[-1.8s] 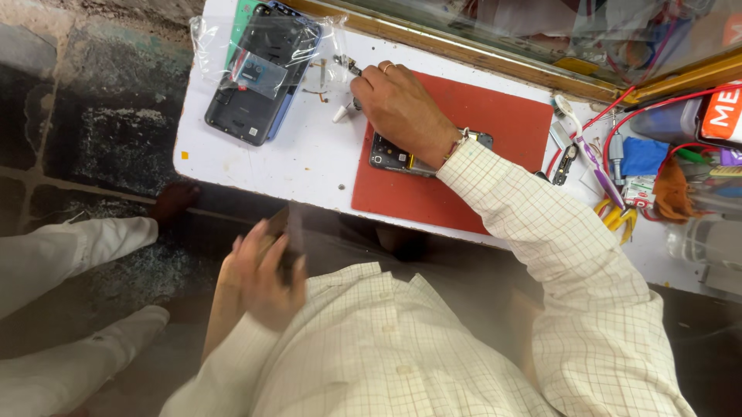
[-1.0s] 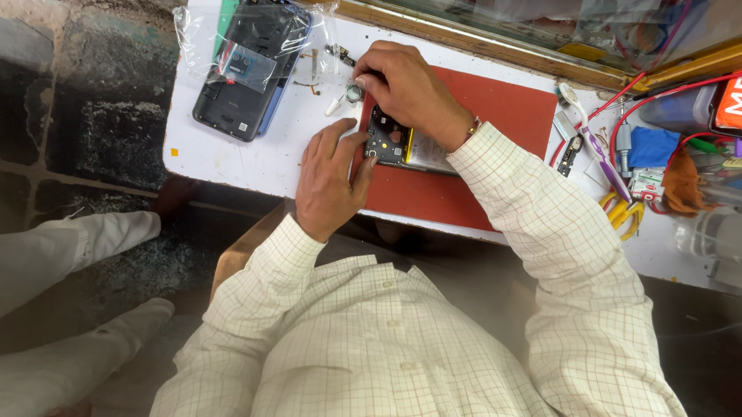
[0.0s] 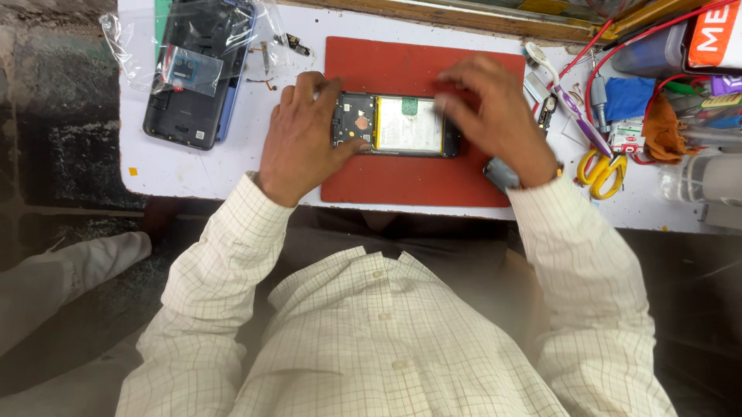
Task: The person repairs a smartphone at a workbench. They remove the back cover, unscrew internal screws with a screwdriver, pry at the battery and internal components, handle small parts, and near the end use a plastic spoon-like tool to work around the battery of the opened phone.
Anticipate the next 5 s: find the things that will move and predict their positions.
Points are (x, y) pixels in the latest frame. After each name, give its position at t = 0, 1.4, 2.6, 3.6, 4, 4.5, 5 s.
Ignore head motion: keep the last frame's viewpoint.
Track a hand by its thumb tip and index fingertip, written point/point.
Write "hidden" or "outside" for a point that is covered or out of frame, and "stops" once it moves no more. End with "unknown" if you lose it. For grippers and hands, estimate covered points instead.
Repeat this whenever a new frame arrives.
opened smartphone with exposed battery: (395, 125) (381, 148) (378, 153) (397, 164) (406, 170) (423, 175) (416, 169)
dark grey phone back cover: (506, 176) (517, 181) (639, 155) (543, 179) stops
left hand: (359, 148)/(335, 89) (328, 195)/(319, 118) (326, 195)/(321, 121) (348, 204)/(342, 130) (360, 208)/(356, 134) (386, 213)/(376, 143) (353, 177)/(349, 174)
right hand: (439, 105)/(444, 76) (489, 211)/(489, 198) (633, 182)/(655, 178) (498, 216)/(498, 208) (465, 274)/(470, 270) (494, 190)/(500, 180) (642, 149)/(648, 141)

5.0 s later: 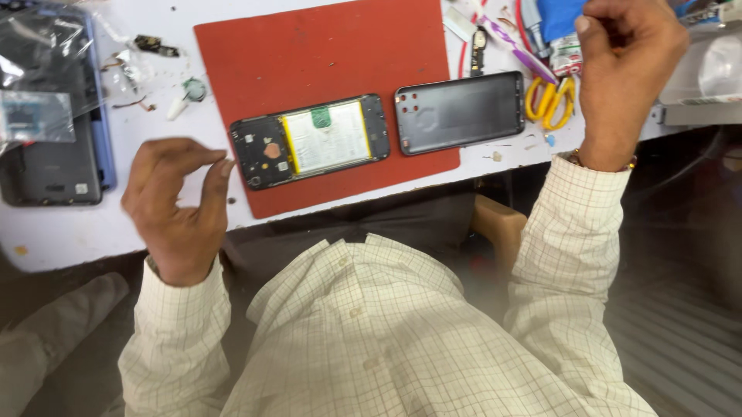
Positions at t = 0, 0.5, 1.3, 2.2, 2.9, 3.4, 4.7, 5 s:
grey precision screwdriver: (532, 22) (527, 9) (562, 40) (416, 102) (419, 93) (434, 90) (355, 79) (344, 78)
left hand: (228, 161)/(215, 161) (257, 169)/(250, 164) (332, 54)/(314, 52) (345, 98)/(319, 82) (347, 99)/(325, 87) (362, 126)/(344, 100) (379, 158)/(360, 113) (376, 158)/(356, 111)
right hand: (586, 30)/(590, 17) (524, 28)/(536, 17) (546, 74)/(570, 51) (409, 120)/(420, 91) (419, 98)/(439, 56) (434, 93)/(460, 68) (362, 101)/(348, 59) (332, 88)/(327, 42)

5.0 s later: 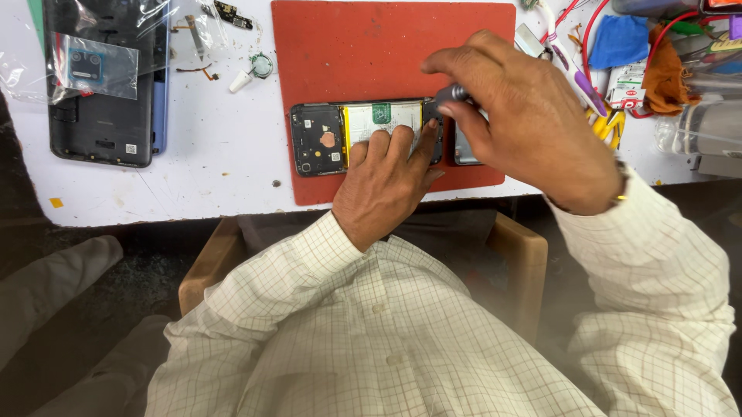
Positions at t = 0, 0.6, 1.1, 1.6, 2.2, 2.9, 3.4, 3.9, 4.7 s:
opened smartphone with exposed battery: (365, 136) (365, 136) (365, 136) (365, 136) (365, 136) (343, 121) (347, 121) (346, 121) (335, 119)
grey precision screwdriver: (448, 96) (443, 94) (448, 89) (444, 88) (528, 61) (464, 104) (461, 98) (458, 96) (420, 72)
left hand: (436, 171)/(428, 124) (430, 168)/(422, 122) (427, 166)/(421, 116) (426, 163)/(420, 114) (395, 166)/(372, 81) (381, 170)/(364, 86) (384, 170)/(370, 86) (384, 170)/(370, 86) (375, 165)/(357, 82)
right hand: (429, 103)/(436, 60) (440, 104)/(434, 65) (419, 92)/(423, 63) (432, 101)/(432, 63) (518, 74)/(525, 57) (457, 109)/(473, 83) (455, 103)/(467, 78) (448, 102)/(455, 71) (400, 78)/(411, 46)

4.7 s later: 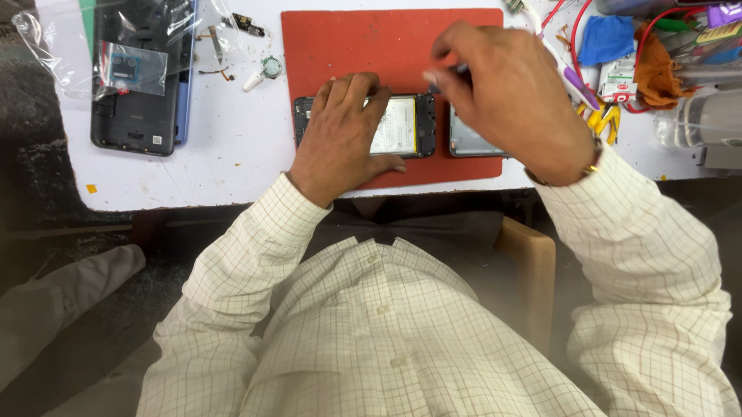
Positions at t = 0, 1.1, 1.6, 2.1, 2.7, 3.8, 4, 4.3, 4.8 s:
grey precision screwdriver: (446, 78) (504, 113) (530, 96) (556, 131) (589, 154) (473, 154) (468, 156) stops
left hand: (401, 169)/(387, 92) (253, 116)/(247, 102) (354, 172)/(336, 89) (349, 177)/(334, 108) (345, 177)/(327, 101) (353, 173)/(334, 93) (355, 172)/(337, 94) (357, 171)/(340, 91) (361, 171)/(344, 91)
right hand: (429, 84)/(439, 55) (504, 119)/(513, 112) (529, 102)/(540, 101) (550, 141)/(607, 130) (598, 156)/(660, 128) (481, 151)/(490, 139) (473, 156)/(480, 142) stops

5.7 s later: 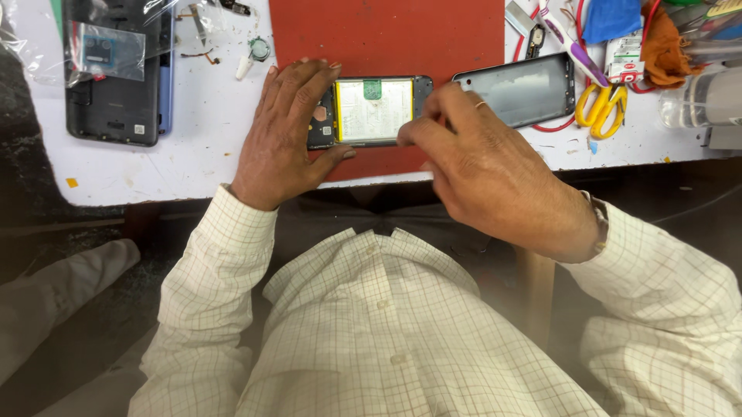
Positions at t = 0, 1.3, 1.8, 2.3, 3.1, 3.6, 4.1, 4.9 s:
grey precision screwdriver: hidden (447, 143) (466, 145) hidden hidden hidden (450, 137) (453, 136)
left hand: (352, 154)/(333, 70) (410, 158)/(405, 139) (409, 155)/(408, 142) (407, 157)/(406, 144) (399, 156)/(398, 145) (398, 155)/(401, 144) (399, 153)/(402, 142) (414, 155)/(411, 140)
right hand: (413, 158)/(414, 116) (466, 157)/(456, 147) (471, 156)/(468, 140) (436, 142)/(445, 124) (427, 148)/(434, 141) (431, 141)/(442, 119) (436, 146)/(443, 124) (433, 146)/(444, 125)

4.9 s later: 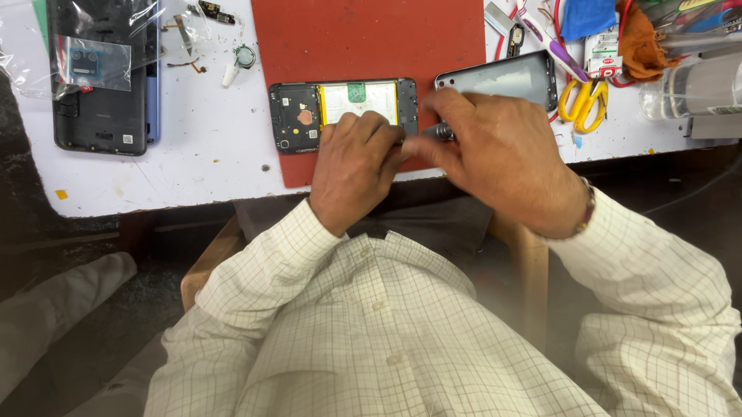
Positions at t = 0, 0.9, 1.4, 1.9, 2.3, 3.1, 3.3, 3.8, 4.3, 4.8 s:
grey precision screwdriver: (438, 132) (436, 138) (472, 121) (461, 113) (458, 111) (436, 99) (436, 102) (434, 104) (441, 108) (464, 101)
left hand: (403, 155)/(399, 140) (415, 148)/(407, 137) (414, 143)/(409, 138) (418, 139)/(410, 132) (371, 92)/(360, 88) (281, 14)/(290, 15) (276, 10)/(287, 13) (316, 39)/(314, 27) (395, 125)/(397, 101) (419, 117)/(410, 113)
right hand: (419, 142)/(430, 122) (452, 152)/(440, 142) (467, 131)/(472, 112) (456, 124)/(460, 104) (454, 120)/(458, 99) (423, 112)/(434, 76) (425, 105)/(424, 78) (422, 118)/(424, 83) (444, 119)/(435, 101) (466, 115)/(461, 100)

